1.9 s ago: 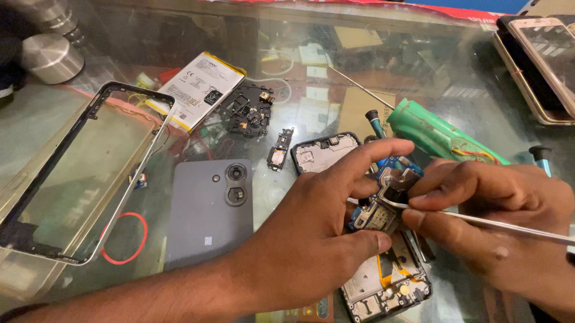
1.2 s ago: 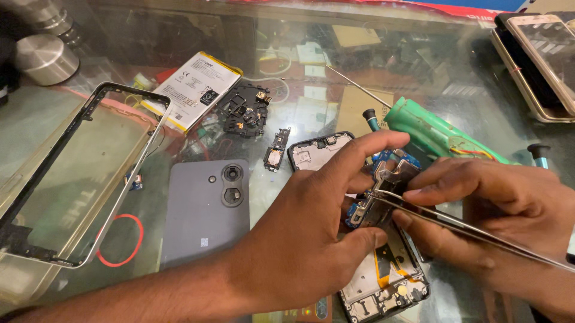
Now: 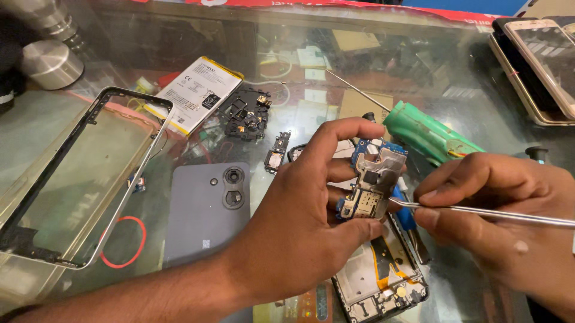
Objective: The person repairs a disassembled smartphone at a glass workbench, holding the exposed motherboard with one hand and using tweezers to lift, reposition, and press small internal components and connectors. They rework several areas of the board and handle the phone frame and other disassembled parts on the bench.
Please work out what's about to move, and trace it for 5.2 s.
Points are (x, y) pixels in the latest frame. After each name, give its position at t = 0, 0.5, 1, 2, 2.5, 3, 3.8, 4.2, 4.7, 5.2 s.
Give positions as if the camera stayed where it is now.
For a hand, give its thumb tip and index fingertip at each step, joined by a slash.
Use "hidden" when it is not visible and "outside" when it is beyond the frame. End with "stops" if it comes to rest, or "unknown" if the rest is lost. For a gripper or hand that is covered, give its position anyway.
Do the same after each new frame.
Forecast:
blue phone motherboard with metal shields: (374, 181) (378, 187) (379, 188) (377, 187) (366, 196) (369, 197) (371, 200) (370, 201) (363, 201) (364, 203)
curved metal tweezers: (485, 213) (471, 229) (471, 222) (478, 229) (469, 238) (473, 240) (476, 231) (518, 182) (468, 237) (468, 235)
left hand: (379, 227)/(379, 132) (380, 235)/(385, 137) (380, 237)/(388, 138) (385, 237)/(357, 157) (388, 248)/(377, 130) (386, 240)/(390, 159) (386, 235)/(392, 164) (377, 233)/(386, 174) (382, 233)/(387, 168) (379, 233)/(386, 169)
right hand: (429, 218)/(441, 206) (409, 224)/(416, 206) (415, 218)/(419, 209) (415, 225)/(422, 202) (404, 226)/(415, 201) (407, 226)/(414, 205) (417, 224)/(417, 211) (464, 167)/(481, 160) (403, 228)/(410, 199) (406, 223)/(415, 209)

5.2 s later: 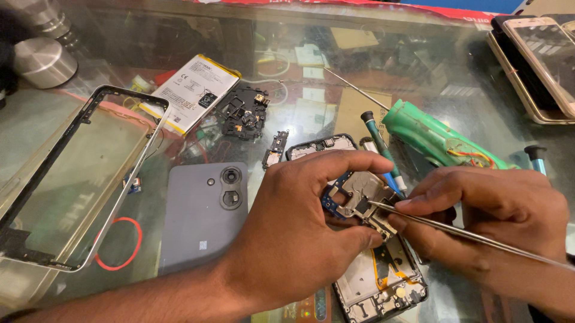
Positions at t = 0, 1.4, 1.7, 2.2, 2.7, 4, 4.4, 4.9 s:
blue phone motherboard with metal shields: (363, 203) (364, 207) (365, 205) (369, 199) (384, 227) (364, 207) stops
curved metal tweezers: (467, 234) (469, 240) (474, 264) (469, 254) (544, 108) (479, 243) (462, 259) (485, 236)
left hand: (378, 233)/(385, 169) (378, 237)/(385, 180) (380, 238)/(386, 181) (384, 233)/(394, 174) (389, 259)/(402, 201) (380, 238)/(384, 177) (387, 238)/(384, 181) (381, 233)/(381, 178)
right hand: (405, 222)/(414, 209) (403, 222)/(413, 205) (397, 226)/(417, 211) (411, 216)/(435, 206) (465, 163)/(498, 149) (408, 227)/(424, 208) (404, 221)/(426, 210) (415, 230)/(434, 200)

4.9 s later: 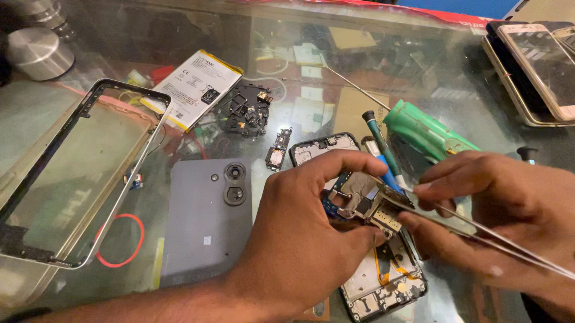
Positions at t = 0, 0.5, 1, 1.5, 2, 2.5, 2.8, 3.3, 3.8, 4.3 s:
blue phone motherboard with metal shields: (367, 202) (368, 203) (374, 196) (381, 201) (388, 178) (391, 183) (391, 192) (389, 178) (388, 173) (368, 183)
curved metal tweezers: (481, 233) (479, 233) (472, 252) (551, 156) (485, 223) (484, 216) (510, 190) (515, 187) (513, 187) (514, 171)
left hand: (382, 230)/(382, 176) (386, 238)/(386, 172) (381, 218)/(375, 185) (383, 215)/(366, 195) (380, 197)/(387, 178) (379, 197)/(386, 193) (374, 185)/(371, 194) (362, 172)/(350, 184) (337, 166)/(347, 161) (376, 198)/(365, 138)
right hand: (413, 227)/(433, 198) (409, 217)/(423, 202) (394, 202)/(420, 199) (480, 132)/(509, 128) (421, 214)/(428, 196) (425, 212)/(430, 187) (434, 175)/(436, 161) (436, 184)/(451, 172) (439, 188)/(451, 171) (479, 170)/(453, 138)

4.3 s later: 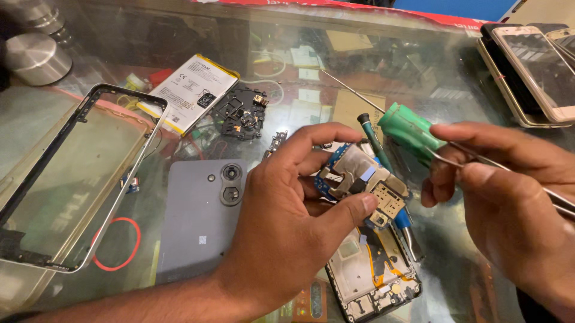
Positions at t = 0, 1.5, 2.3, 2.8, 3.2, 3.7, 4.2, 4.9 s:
curved metal tweezers: (508, 172) (472, 219) (482, 220) (465, 220) (468, 216) (490, 200) (468, 219) (499, 197)
left hand: (370, 200)/(359, 141) (373, 210)/(349, 169) (367, 205)/(348, 180) (369, 208)/(348, 185) (368, 209)/(347, 189) (370, 209)/(348, 189) (370, 210)/(350, 190) (369, 205)/(359, 163)
right hand: (473, 171)/(447, 140) (405, 200)/(406, 181) (404, 181)/(418, 176) (394, 195)/(405, 178) (396, 193)/(400, 180) (408, 165)/(422, 162) (394, 193)/(407, 179) (443, 180)/(427, 154)

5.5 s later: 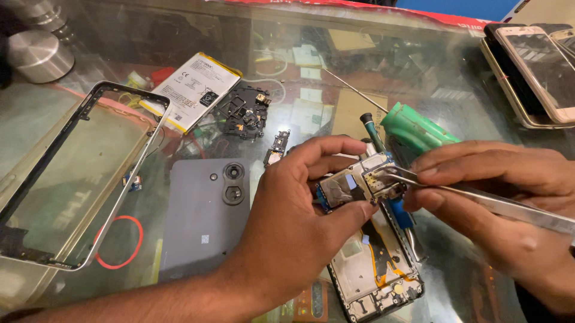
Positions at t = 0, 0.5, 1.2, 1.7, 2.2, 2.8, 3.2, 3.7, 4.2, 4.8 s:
blue phone motherboard with metal shields: (359, 183) (358, 191) (359, 193) (359, 193) (359, 194) (361, 194) (362, 196) (363, 189) (358, 188) (363, 178)
curved metal tweezers: (490, 204) (474, 209) (472, 218) (471, 217) (454, 240) (461, 233) (469, 227) (483, 191) (483, 201) (482, 214)
left hand: (369, 209)/(365, 155) (375, 218)/(377, 154) (377, 223)/(378, 157) (376, 221)/(377, 152) (375, 219)/(358, 165) (372, 220)/(352, 165) (374, 221)/(356, 167) (367, 206)/(367, 175) (364, 207)/(337, 148) (373, 200)/(372, 177)
right hand: (420, 200)/(418, 179) (417, 210)/(413, 181) (406, 203)/(405, 180) (410, 204)/(407, 181) (393, 211)/(404, 192) (397, 203)/(410, 181) (401, 203)/(411, 178) (431, 186)/(445, 151) (440, 200)/(443, 165) (436, 213)/(443, 177)

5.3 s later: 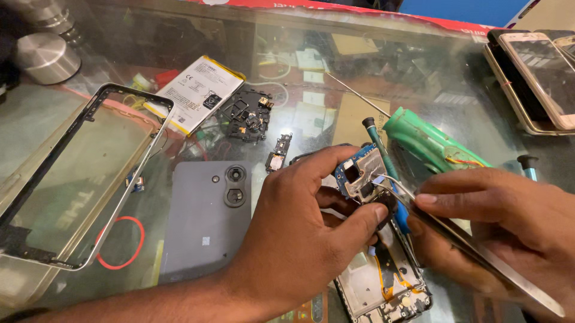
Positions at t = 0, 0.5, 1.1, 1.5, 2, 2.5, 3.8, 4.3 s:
blue phone motherboard with metal shields: (367, 183) (366, 188) (365, 197) stops
curved metal tweezers: (472, 247) (469, 242) (477, 230) (518, 170) (481, 234) (488, 213) (483, 221) (456, 262)
left hand: (382, 210)/(376, 165) (383, 214)/(384, 188) (374, 228)/(378, 211) (364, 225)/(363, 210) (369, 221)/(373, 200) (366, 215)/(372, 195) (375, 224)/(363, 188) (377, 224)/(376, 164)
right hand: (418, 228)/(430, 188) (412, 231)/(418, 189) (415, 221)/(426, 211) (466, 164)/(460, 169) (428, 237)/(431, 204) (436, 204)/(437, 195) (419, 207)/(428, 198) (394, 215)/(422, 206)

